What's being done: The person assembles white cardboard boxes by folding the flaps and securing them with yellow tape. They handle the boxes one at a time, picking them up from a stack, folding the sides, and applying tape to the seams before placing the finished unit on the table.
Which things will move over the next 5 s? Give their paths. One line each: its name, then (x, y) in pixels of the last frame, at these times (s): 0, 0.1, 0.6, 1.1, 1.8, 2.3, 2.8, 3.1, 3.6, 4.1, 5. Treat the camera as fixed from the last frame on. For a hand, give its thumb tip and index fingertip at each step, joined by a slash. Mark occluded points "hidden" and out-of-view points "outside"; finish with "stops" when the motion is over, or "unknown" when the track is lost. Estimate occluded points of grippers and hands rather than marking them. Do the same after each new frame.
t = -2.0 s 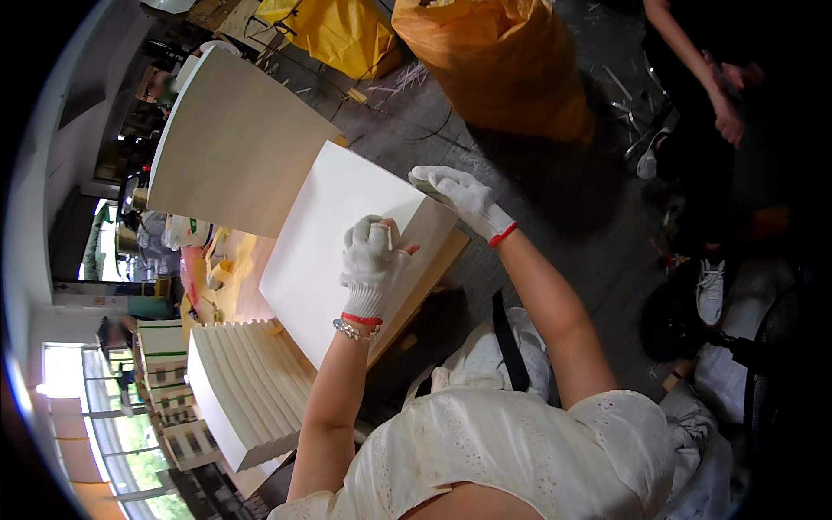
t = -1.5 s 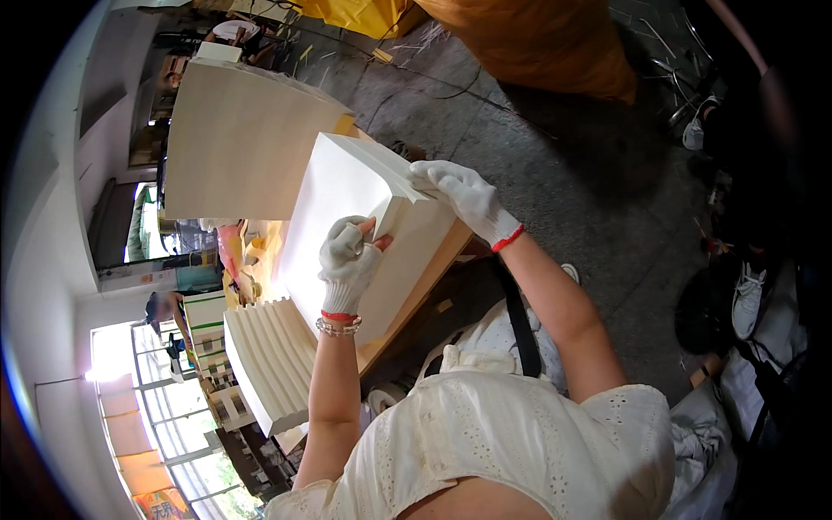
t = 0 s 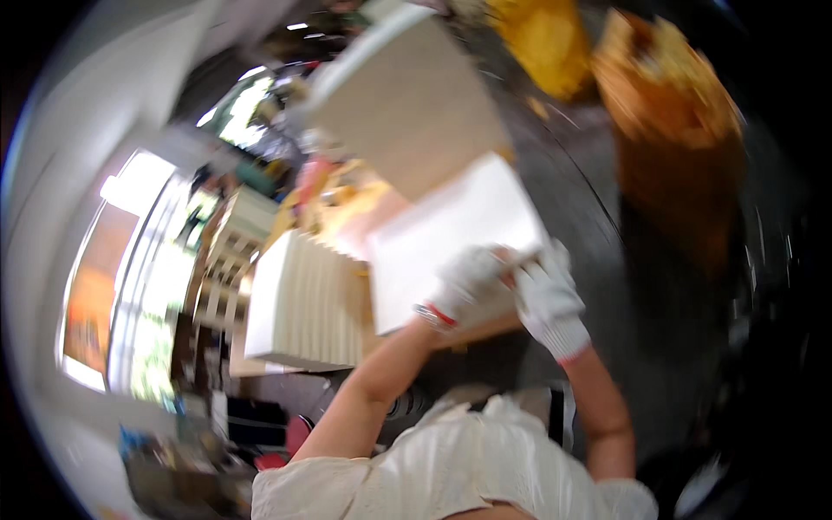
bundle of white sheets: (449, 240) (431, 246) (422, 250) (282, 271) (262, 260) (244, 202) (265, 278) (275, 311) (278, 312) (277, 313) (265, 301)
left hand: (502, 275)/(505, 264) (506, 278)/(505, 253) (450, 240)/(436, 206) (260, 301)/(246, 295) (238, 289)/(230, 284) (190, 289)/(171, 290) (217, 328)/(205, 320) (263, 360)/(256, 350) (263, 360)/(257, 350) (260, 359)/(259, 352) (231, 347)/(226, 338)
right hand: (521, 288)/(515, 267) (520, 286)/(512, 266) (523, 275)/(514, 267) (410, 340)/(401, 309) (415, 354)/(401, 312) (325, 304)/(321, 263) (268, 305)/(273, 294) (276, 335)/(278, 314) (295, 353)/(280, 326) (299, 354)/(282, 328) (299, 362)/(290, 335)

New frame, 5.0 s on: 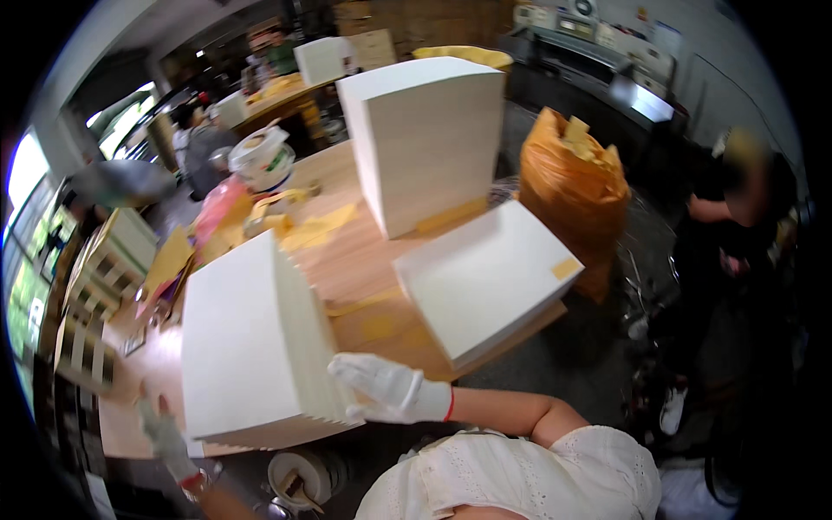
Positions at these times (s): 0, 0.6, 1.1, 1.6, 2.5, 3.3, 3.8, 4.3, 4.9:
bundle of white sheets: (487, 276) (487, 276) (485, 254) (487, 255) (492, 253) (477, 255) (479, 253) (475, 253) (438, 214)
left hand: (151, 407)/(140, 389) (493, 312)/(494, 290) (536, 279)/(537, 273) (539, 276)/(543, 269) (528, 291)/(541, 260) (517, 278)/(519, 234) (525, 276)/(515, 231) (524, 277)/(529, 240) (477, 240)/(464, 227)
right hand: (349, 412)/(333, 370) (583, 294)/(580, 292) (561, 328)/(554, 324) (559, 300)/(544, 294) (569, 281)/(557, 283) (544, 284)/(531, 278) (530, 286)/(523, 285) (537, 280)/(530, 265) (562, 271)/(558, 261)

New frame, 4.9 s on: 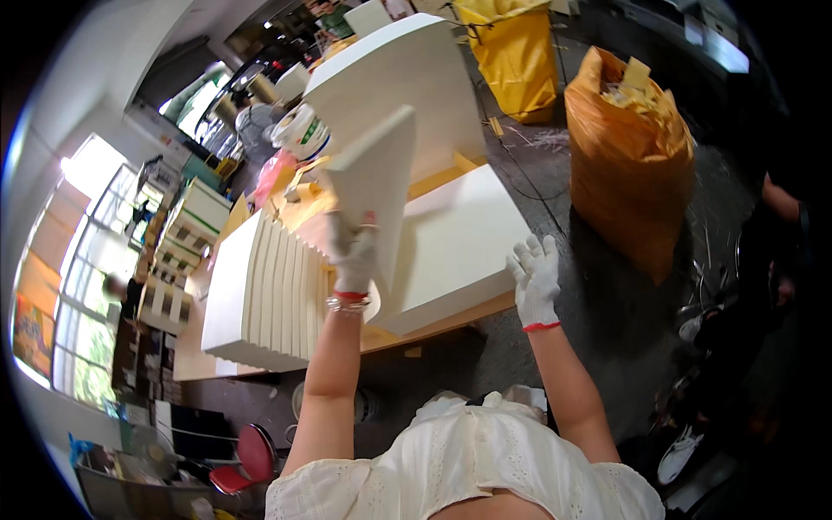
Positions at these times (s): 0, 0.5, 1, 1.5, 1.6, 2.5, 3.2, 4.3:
bundle of white sheets: (374, 188) (276, 247) (241, 214) (219, 227) (224, 235) (230, 297) (227, 302) (229, 276)
left hand: (372, 218)/(355, 208) (250, 276)/(243, 277) (214, 272)/(202, 265) (206, 245)/(179, 209) (208, 282)/(189, 252) (216, 345)/(215, 336) (211, 351)/(211, 341) (335, 320)/(339, 300)
right hand: (523, 251)/(535, 236) (397, 328)/(382, 301) (331, 314)/(333, 261) (269, 271)/(275, 251) (254, 268)/(258, 256) (249, 338)/(238, 308) (254, 340)/(239, 315) (510, 247)/(512, 237)

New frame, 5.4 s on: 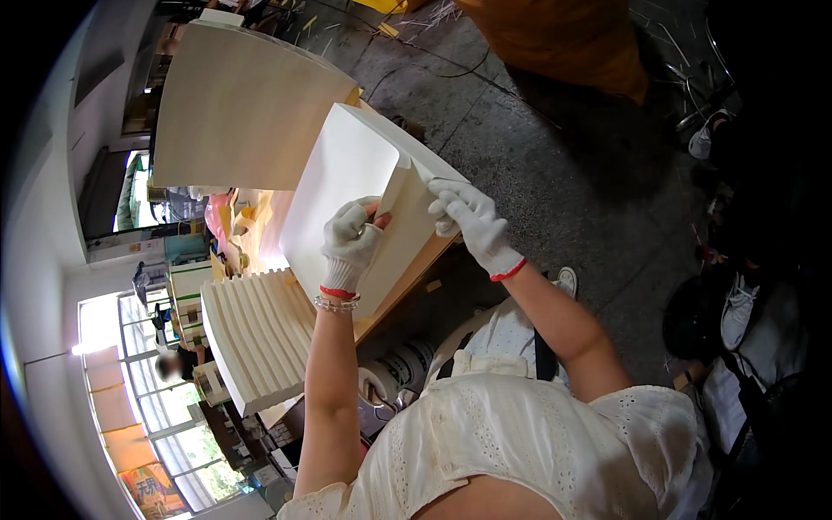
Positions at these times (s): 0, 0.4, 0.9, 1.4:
bundle of white sheets: (345, 195) (342, 190) (351, 165) (351, 165)
left hand: (377, 220)/(383, 207) (380, 221)/(381, 205) (391, 230)/(374, 195) (411, 211)/(398, 174)
right hand: (445, 196)/(433, 188) (433, 217)/(423, 213) (502, 230)/(490, 224) (559, 267)/(552, 260)

